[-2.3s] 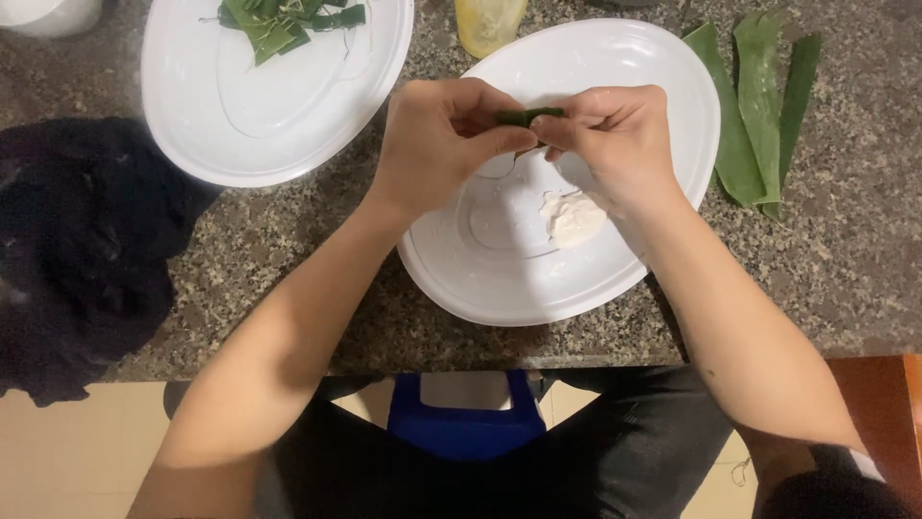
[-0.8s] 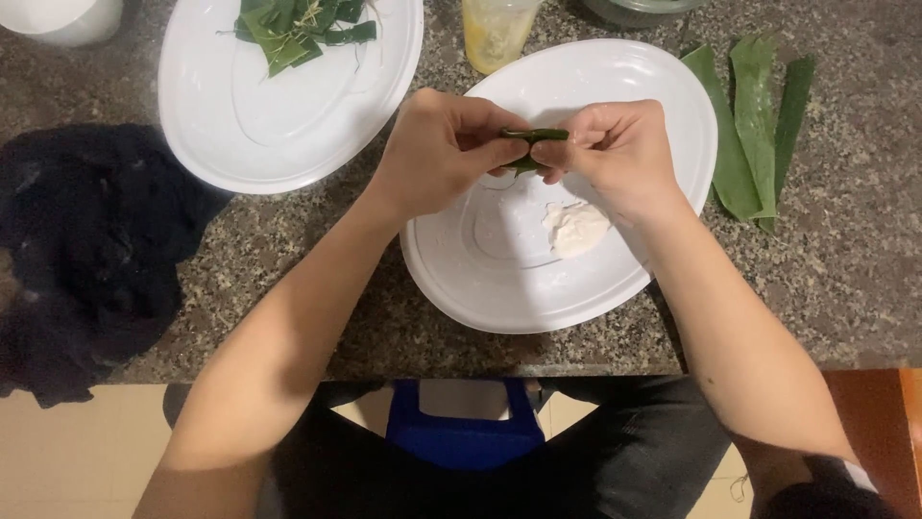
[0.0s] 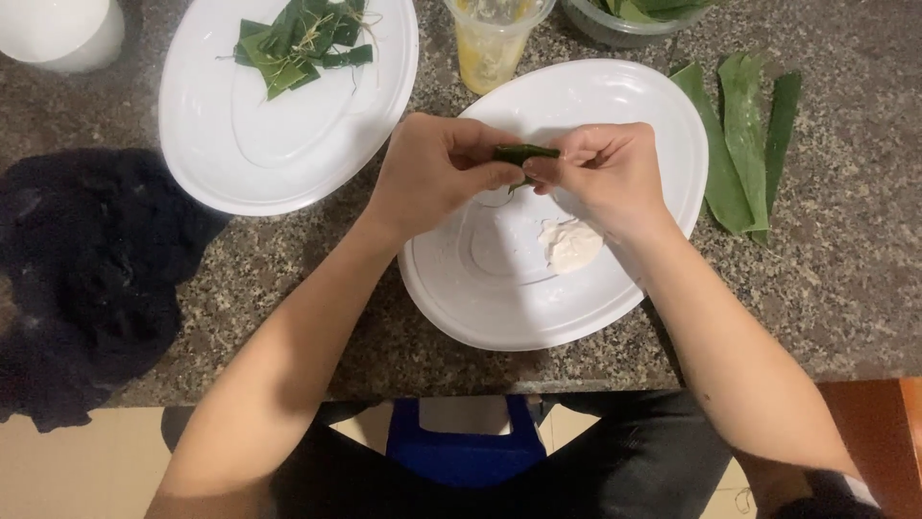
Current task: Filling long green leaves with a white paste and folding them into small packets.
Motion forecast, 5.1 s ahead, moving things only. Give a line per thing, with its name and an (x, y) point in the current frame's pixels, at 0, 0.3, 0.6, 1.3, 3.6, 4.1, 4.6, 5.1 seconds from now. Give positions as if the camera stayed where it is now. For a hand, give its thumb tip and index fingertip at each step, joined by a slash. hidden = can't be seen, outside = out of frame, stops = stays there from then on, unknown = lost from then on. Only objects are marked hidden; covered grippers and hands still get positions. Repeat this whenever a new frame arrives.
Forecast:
folded green leaf packet: (526, 156) (525, 160) (527, 170) (531, 177) (589, 158) (583, 156) (667, 144) (728, 90)
thin green leaf tie strip: hidden hidden hidden hidden (750, 232) (742, 240) (735, 248) (735, 248)
left hand: (520, 174)/(522, 142) (535, 183)/(532, 153) (513, 182)/(513, 145) outside (722, 16)/(697, 63) unknown
right hand: (520, 160)/(546, 175) (518, 168)/(535, 166) (512, 175)/(521, 154) (530, 181)/(538, 174) (589, 159)/(604, 155) (570, 141)/(575, 149) (655, 98)/(638, 114) (723, 63)/(718, 70)

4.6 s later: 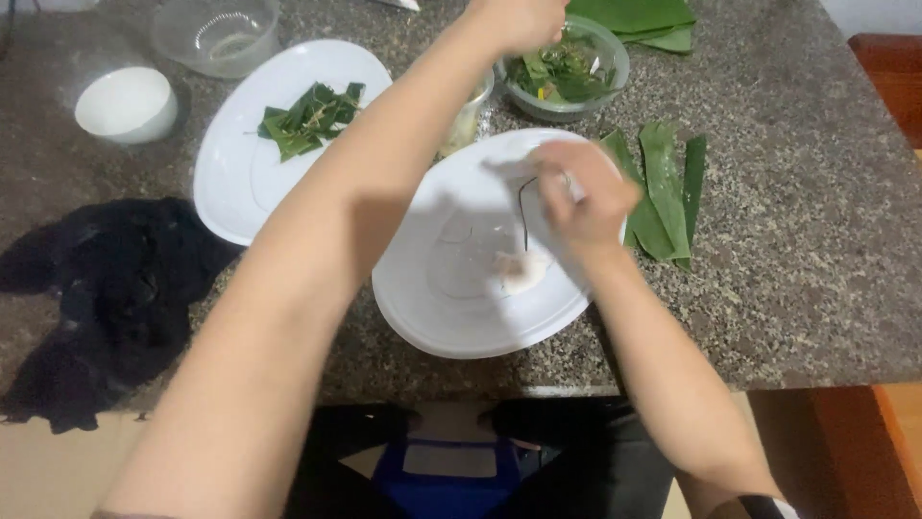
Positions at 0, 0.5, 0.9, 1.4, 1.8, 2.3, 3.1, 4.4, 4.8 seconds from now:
folded green leaf packet: (562, 179) (606, 142) (518, 162) (572, 145) (517, 198) (501, 189) (522, 166) (480, 220) (461, 180)
thin green leaf tie strip: (521, 199) (521, 199) (521, 199) (534, 201) hidden hidden (446, 172) (432, 206) (349, 144)
left hand: (560, 46)/(549, 48) (512, 201)/(516, 208) (489, 183)/(480, 178) (505, 182)/(509, 179) (494, 171)/(490, 160) (476, 179)/(465, 172) (482, 209)/(478, 193) (485, 209)/(492, 201) (455, 166)/(453, 163)
right hand: (549, 148)/(538, 158) (599, 125)/(596, 129) (528, 171)/(535, 177) (573, 135)/(581, 145) (503, 193)/(514, 196) (500, 181)/(505, 188) (522, 164)/(533, 163) (487, 218)/(494, 216) (500, 198)/(486, 199)

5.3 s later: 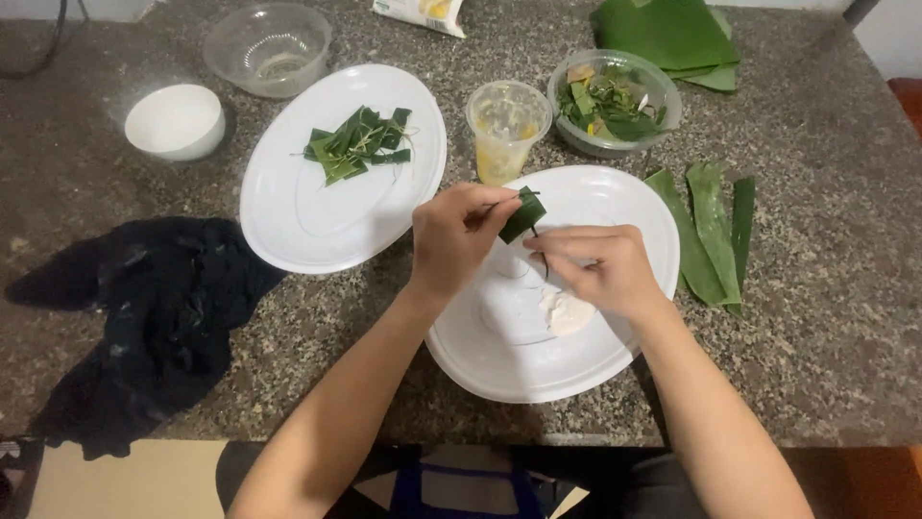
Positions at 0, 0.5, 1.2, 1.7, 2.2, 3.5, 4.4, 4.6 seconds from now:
folded green leaf packet: (520, 215) (539, 230) (537, 251) (542, 256) (543, 257) (547, 256) (552, 255) (543, 254)
thin green leaf tie strip: (536, 234) (564, 224) (550, 216) (557, 225) (551, 225) (559, 242) stops
left hand: (516, 203)/(509, 199) (535, 219)/(536, 209) (537, 226)/(534, 216) (552, 238)/(550, 227) (548, 235)/(546, 230) (553, 234)/(558, 225) (557, 245)/(565, 224) (549, 234)/(554, 221)
right hand: (540, 253)/(529, 247) (548, 229)/(543, 233) (544, 238)/(545, 239) (549, 238)/(549, 246) (552, 241)/(561, 231) (569, 223)/(567, 231) (575, 215)/(572, 224) (565, 218)/(566, 229)

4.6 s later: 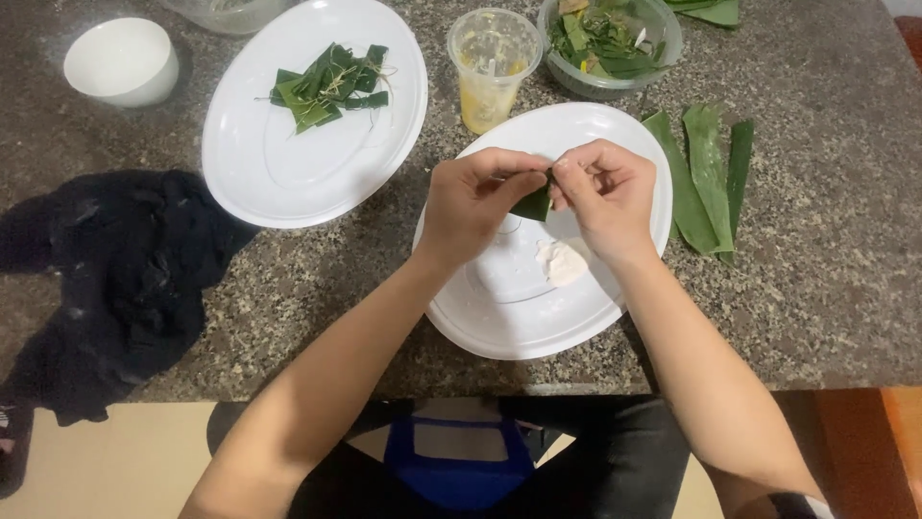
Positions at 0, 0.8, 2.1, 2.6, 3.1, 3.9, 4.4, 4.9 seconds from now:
folded green leaf packet: (533, 199) (534, 187) (560, 190) (560, 184) (568, 189) (563, 194) (546, 195) (526, 206)
left hand: (539, 175)/(545, 161) (517, 153)/(525, 159) (538, 172)/(535, 182) (531, 174)/(539, 162) (547, 196)/(549, 185) (540, 171)/(545, 165) (543, 175)/(545, 164) (539, 180)/(544, 175)
right hand: (557, 160)/(557, 172) (579, 159)/(584, 176) (587, 149)/(591, 163) (598, 145)/(601, 160) (589, 149)/(596, 163) (562, 165)/(583, 173) (561, 168)/(563, 160) (542, 189)/(538, 152)

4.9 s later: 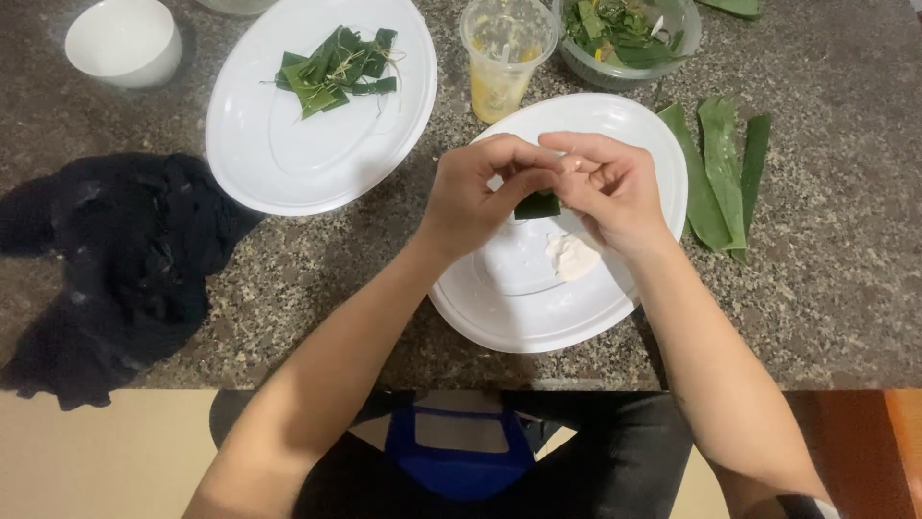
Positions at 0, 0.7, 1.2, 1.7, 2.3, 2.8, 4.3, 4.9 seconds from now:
right hand: (554, 180)/(551, 142) (555, 179)/(557, 171) (552, 175)/(556, 175) (554, 177)/(550, 168) (554, 179)/(551, 168) (548, 177)/(552, 179) (560, 167)/(566, 169) (564, 164)/(572, 165)

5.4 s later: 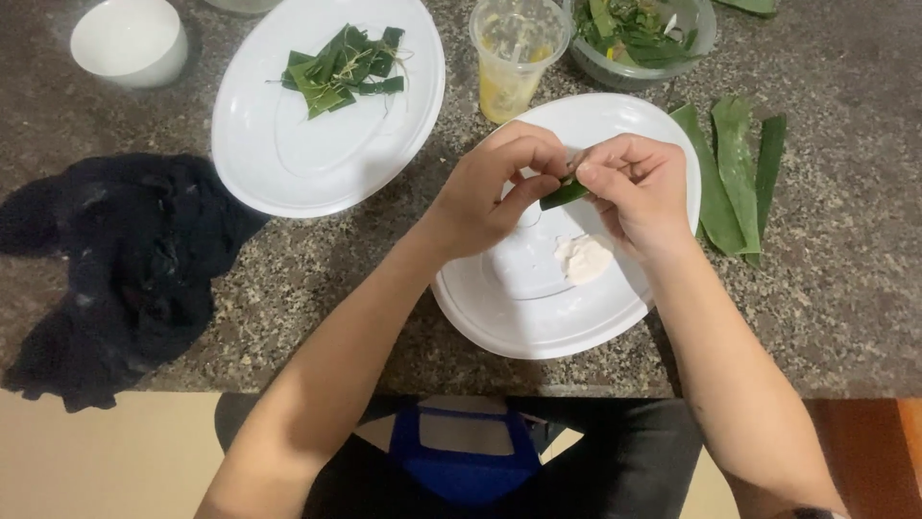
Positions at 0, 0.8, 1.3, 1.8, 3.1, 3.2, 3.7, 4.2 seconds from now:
folded green leaf packet: (563, 187) (563, 189) (572, 179) (581, 167) (564, 170) (561, 169) (552, 164) (499, 79)
thin green leaf tie strip: (571, 172) (574, 169) (575, 168) (582, 157) (568, 168) (565, 168) (558, 163) (504, 78)
left hand: (561, 176)/(563, 180) (566, 167)/(564, 159) (552, 157)/(552, 159) (546, 152)/(539, 164) (538, 140)/(561, 128) (538, 140)/(564, 135) (528, 141)/(553, 145) (476, 107)/(468, 62)
right hand: (577, 163)/(585, 165) (581, 162)/(587, 167) (604, 156)/(607, 165) (620, 147)/(620, 156) (622, 185)/(623, 188) (629, 190)/(625, 192) (651, 138)/(631, 137) (664, 101)/(624, 115)

